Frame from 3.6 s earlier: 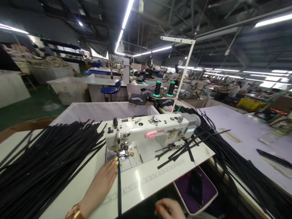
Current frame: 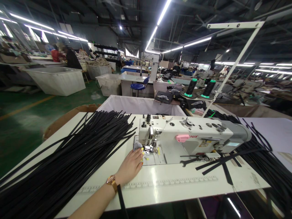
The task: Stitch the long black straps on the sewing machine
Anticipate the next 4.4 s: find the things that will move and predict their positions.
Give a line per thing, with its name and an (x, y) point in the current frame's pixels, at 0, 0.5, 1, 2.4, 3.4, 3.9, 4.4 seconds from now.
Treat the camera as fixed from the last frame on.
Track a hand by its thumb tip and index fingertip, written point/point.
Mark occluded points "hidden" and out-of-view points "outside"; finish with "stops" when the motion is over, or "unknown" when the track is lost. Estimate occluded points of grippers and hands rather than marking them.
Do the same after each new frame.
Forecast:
small thread snips: hidden (154, 183) (153, 170) (151, 170) hidden hidden hidden

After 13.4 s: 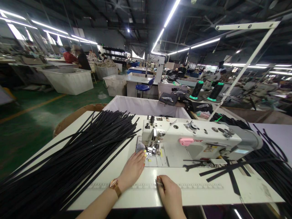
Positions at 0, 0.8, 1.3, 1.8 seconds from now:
left hand: (143, 163)/(147, 156) (147, 144)/(148, 143) (144, 146)/(144, 146) (141, 149)/(144, 149)

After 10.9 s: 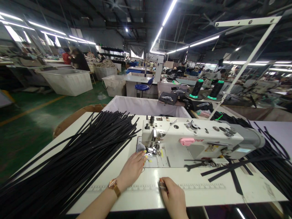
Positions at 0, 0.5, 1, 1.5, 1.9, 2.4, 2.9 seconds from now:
small thread snips: (162, 186) (163, 186) (163, 187) (188, 190) (230, 180) (228, 185) hidden
right hand: (164, 184)/(161, 183) (164, 183)/(161, 183) (164, 184)/(161, 183) (184, 185)/(182, 182) (241, 185)/(230, 175) (239, 188)/(227, 182) unknown

